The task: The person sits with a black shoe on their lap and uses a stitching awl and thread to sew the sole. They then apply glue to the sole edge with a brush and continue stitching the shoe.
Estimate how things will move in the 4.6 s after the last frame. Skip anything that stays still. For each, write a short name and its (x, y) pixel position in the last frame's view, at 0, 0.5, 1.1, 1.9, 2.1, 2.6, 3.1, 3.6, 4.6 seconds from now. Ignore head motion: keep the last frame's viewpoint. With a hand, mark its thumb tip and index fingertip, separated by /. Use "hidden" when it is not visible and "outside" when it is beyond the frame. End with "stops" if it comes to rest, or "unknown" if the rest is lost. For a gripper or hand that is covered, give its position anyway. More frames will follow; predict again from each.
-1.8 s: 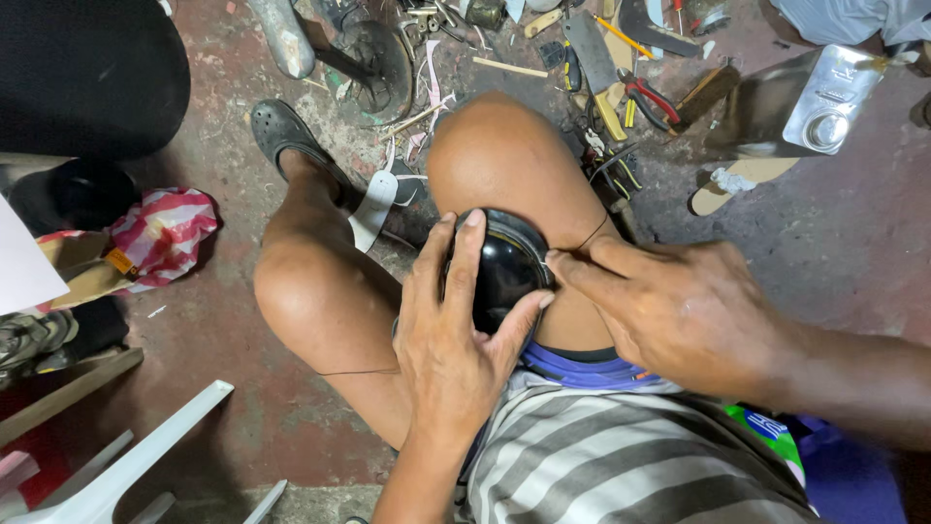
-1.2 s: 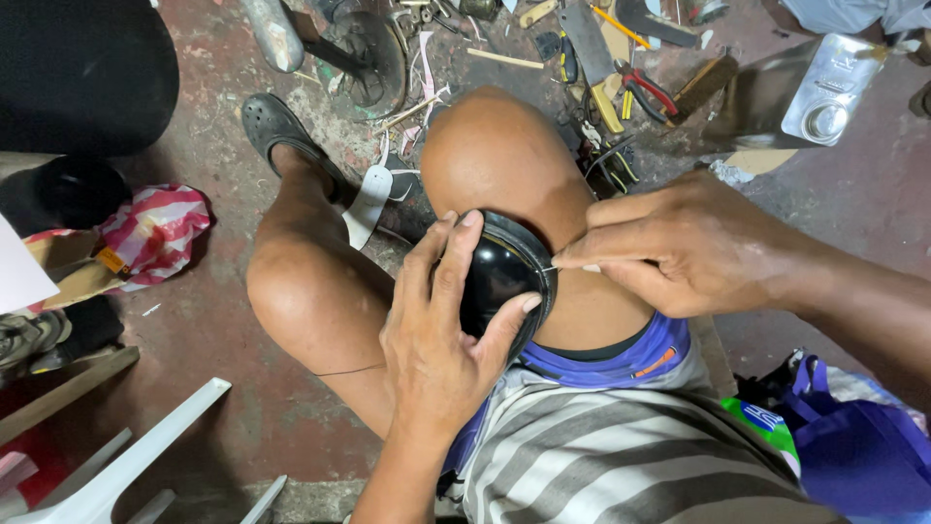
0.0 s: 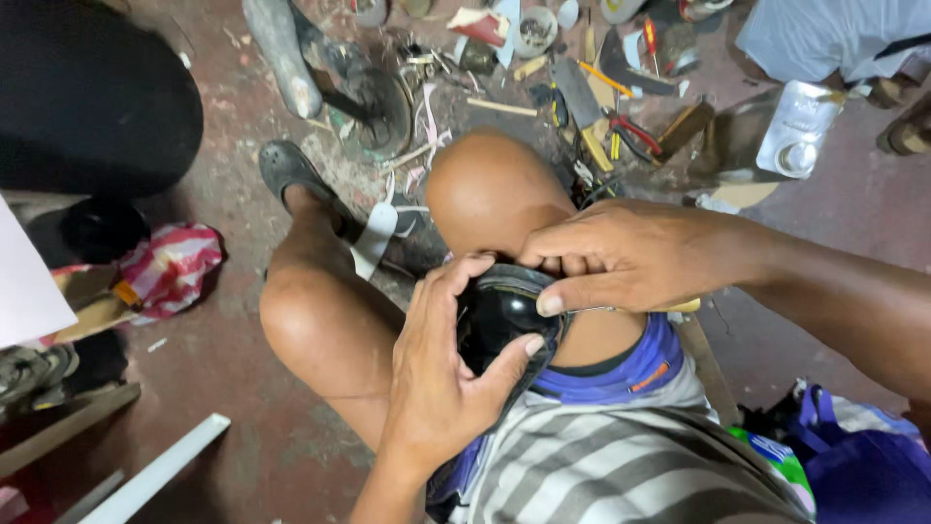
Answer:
black lace-up shoe: (506, 317) (524, 318) (527, 335) (449, 403) (432, 410) (440, 398) (437, 374) (440, 363) (459, 302)
wooden-handled stitching awl: (662, 306) (618, 309) (674, 344) (558, 352) (511, 344) (512, 324) (513, 289) (500, 257) (581, 214)
left hand: (537, 339)/(485, 254) (562, 327)/(519, 259) (563, 362)/(530, 294) (391, 413)/(399, 332) (348, 403)/(392, 354) (376, 355)/(405, 344) (388, 338)/(410, 327) (386, 314)/(406, 309) (514, 213)/(495, 180)
right hand: (546, 309)/(533, 295) (559, 299)/(557, 291) (576, 331)/(562, 312) (504, 393)/(437, 304) (465, 375)/(427, 325) (459, 393)/(439, 320) (429, 377)/(425, 314) (428, 346)/(423, 309) (454, 407)/(455, 365)

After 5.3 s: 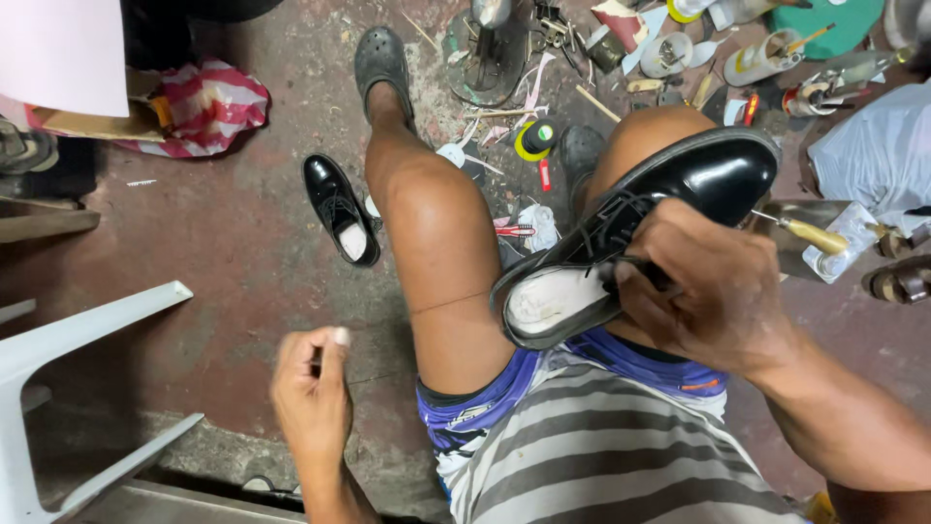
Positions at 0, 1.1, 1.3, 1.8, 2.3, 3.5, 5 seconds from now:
black lace-up shoe: (633, 226) (683, 208) (697, 213) (689, 219) (646, 252) (597, 273) (592, 256)
wooden-handled stitching awl: (807, 233) (840, 239) (823, 253) (778, 260) (729, 312) (734, 291) (724, 242)
black thread: (448, 303) (739, 267) (736, 275) (692, 281) (681, 278) (699, 282) (716, 266)
left hand: (344, 336)/(351, 335) (532, 314)/(519, 302) (537, 317)/(530, 304) (526, 316)/(525, 320) (532, 323)/(530, 303) (531, 323)/(549, 282) (557, 311)/(566, 282)
right hand: (625, 266)/(639, 264) (599, 283)/(620, 279) (607, 294)/(626, 282) (594, 320)/(614, 305) (584, 338)/(597, 317) (741, 302)/(729, 282) (732, 264)/(746, 251)

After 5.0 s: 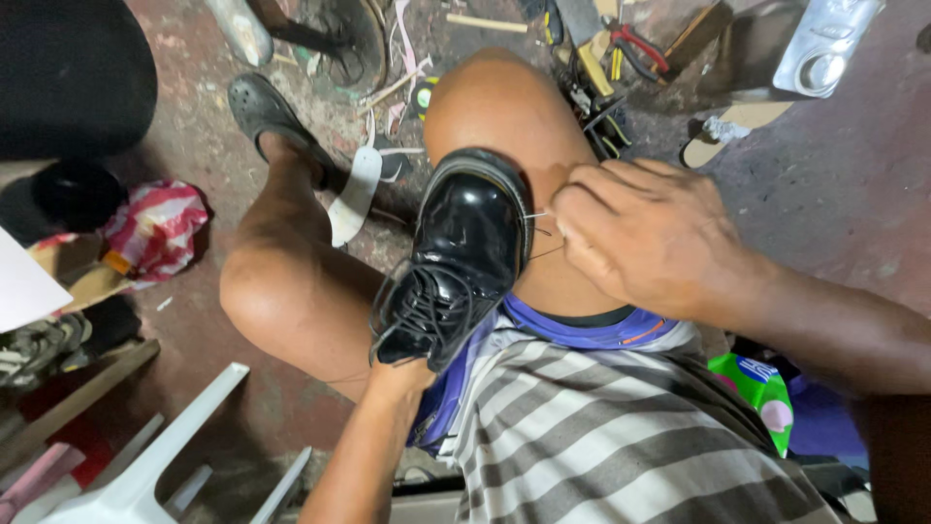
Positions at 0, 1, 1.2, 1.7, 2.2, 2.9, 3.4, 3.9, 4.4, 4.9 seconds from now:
black lace-up shoe: (454, 262) (462, 264) (462, 264) (468, 220) (441, 259) (441, 259) (441, 259) (412, 324) (389, 332) (433, 299)
wooden-handled stitching awl: (545, 214) (633, 171) (616, 178) (596, 217) (606, 170) hidden hidden (580, 227) (560, 225) (581, 248)
black thread: (545, 245) (571, 234) (558, 241) (555, 234) (590, 242) (572, 193) (575, 216) (573, 205) (367, 399) (544, 229)
left hand: (471, 310)/(470, 277) (375, 384)/(361, 358) (488, 324)/(457, 297) (508, 235)/(505, 218) (540, 275)/(539, 193) (578, 295)/(538, 178) (419, 359)/(404, 321) (363, 399)/(362, 438) (328, 433)/(327, 419) (404, 362)/(405, 363)
right hand: (565, 233)/(572, 215) (616, 213)/(685, 179) (588, 248)/(658, 207) (539, 269)/(552, 218) (654, 249)/(648, 258) outside (631, 215)/(597, 168) (513, 266)/(526, 185) (504, 259)/(516, 183) (537, 304)/(541, 146)

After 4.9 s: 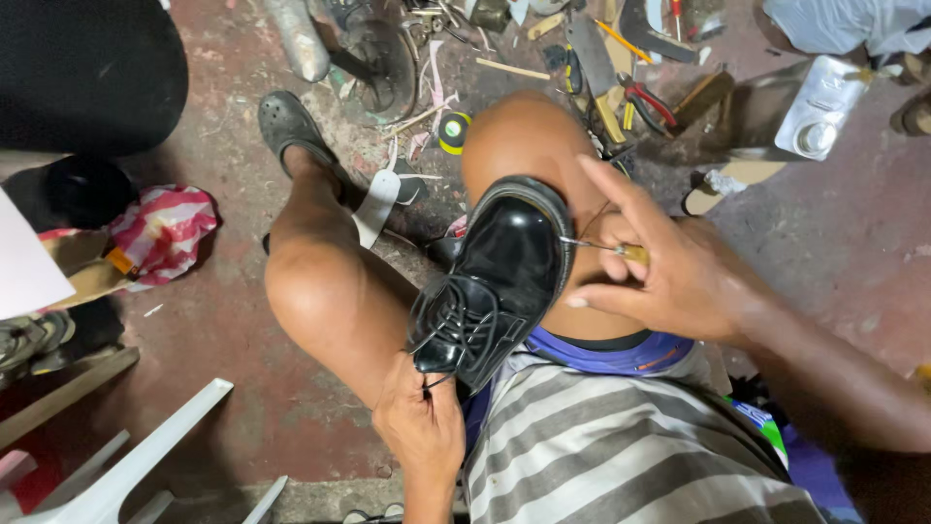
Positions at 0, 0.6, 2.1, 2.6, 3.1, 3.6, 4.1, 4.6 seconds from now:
black lace-up shoe: (492, 284) (494, 285) (613, 272) (463, 236) (405, 265) hidden hidden hidden
wooden-handled stitching awl: (623, 250) (632, 243) (692, 205) (597, 147) hidden hidden hidden (555, 125)
black thread: (585, 233) (584, 251) (618, 215) stops
flat wooden stick: (417, 118) (417, 118) (417, 118) (417, 118) (417, 118) (417, 137) (479, 103) (491, 93)
left hand: (438, 358)/(439, 359) (446, 373)/(438, 395) (553, 267)/(516, 174) (435, 254)/(401, 197) (352, 295)/(376, 268) (328, 138)/(319, 147) (331, 146)/(321, 152) (337, 152)/(325, 156)
right hand: (577, 303)/(589, 154) (600, 258)/(616, 247) (704, 176)/(679, 178) (601, 148)/(597, 152) (559, 103)/(565, 77) (444, 128)/(436, 126) (512, 121)/(512, 101) (678, 187)/(670, 193)

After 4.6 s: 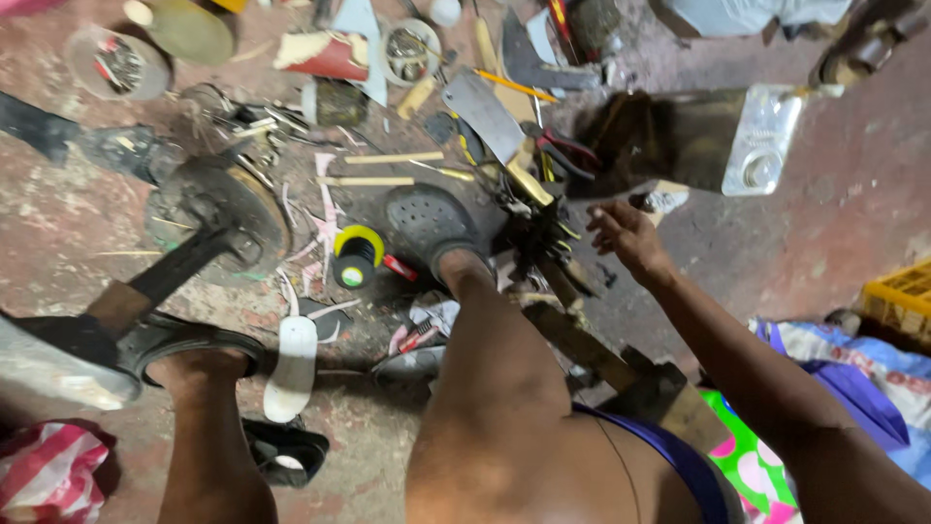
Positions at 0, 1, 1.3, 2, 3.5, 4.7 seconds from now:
glass glue jar: (335, 102) (335, 102) (335, 102) (335, 102) (326, 89) (302, 488)
wooden glue applicator: hidden hidden hidden hidden (299, 61) (253, 466)
white scrap strip: hidden hidden hidden hidden (300, 108) outside
left hand: (205, 314)/(192, 318) (202, 317)/(180, 322) (201, 321)/(178, 327) (215, 385)/(184, 383) outside outside/(177, 498)
right hand: (597, 213)/(590, 213) (518, 281)/(513, 250) (519, 291)/(510, 267) (638, 283)/(625, 270) (323, 109)/(311, 49) outside/(285, 453)

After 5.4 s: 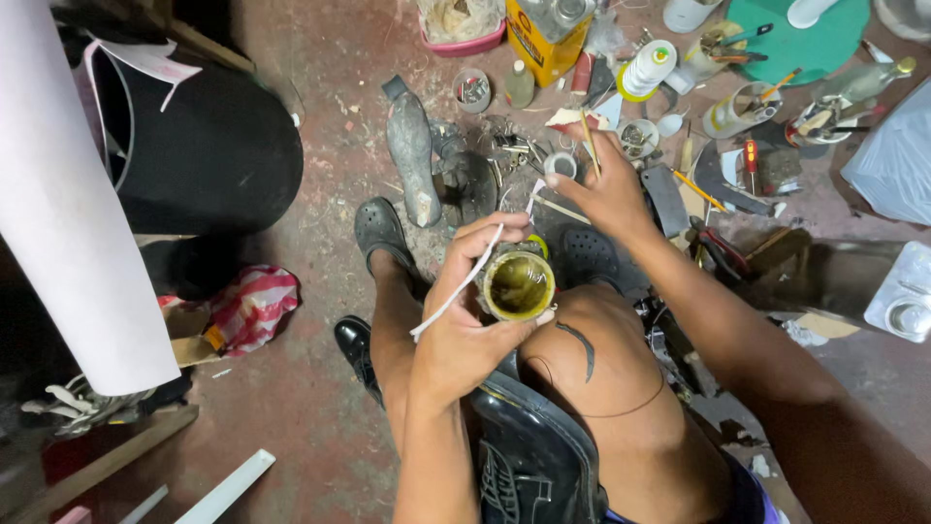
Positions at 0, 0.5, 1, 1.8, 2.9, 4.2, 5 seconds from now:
black lace-up shoe: (531, 454) (531, 454) (531, 454) (496, 502) outside outside outside
glass glue jar: (518, 285) (523, 271) (565, 277) (668, 337) (503, 416) (489, 406) (489, 406)
wooden glue applicator: (591, 146) (594, 253) (623, 252) (721, 292) (505, 406) (515, 423) (654, 428)
white scrap strip: (458, 285) (467, 275) (333, 251) hidden hidden hidden hidden
left hand: (557, 318)/(515, 231) (571, 337)/(521, 227) (392, 232)/(415, 238) (394, 491)/(430, 403) outside (450, 509)/outside (454, 493)/(439, 523)
right hand: (557, 186)/(577, 138) (550, 309)/(542, 220) (588, 324)/(569, 239) (714, 381)/(653, 286) (512, 445)/(494, 385) (508, 425)/(486, 406) (629, 432)/(601, 415)

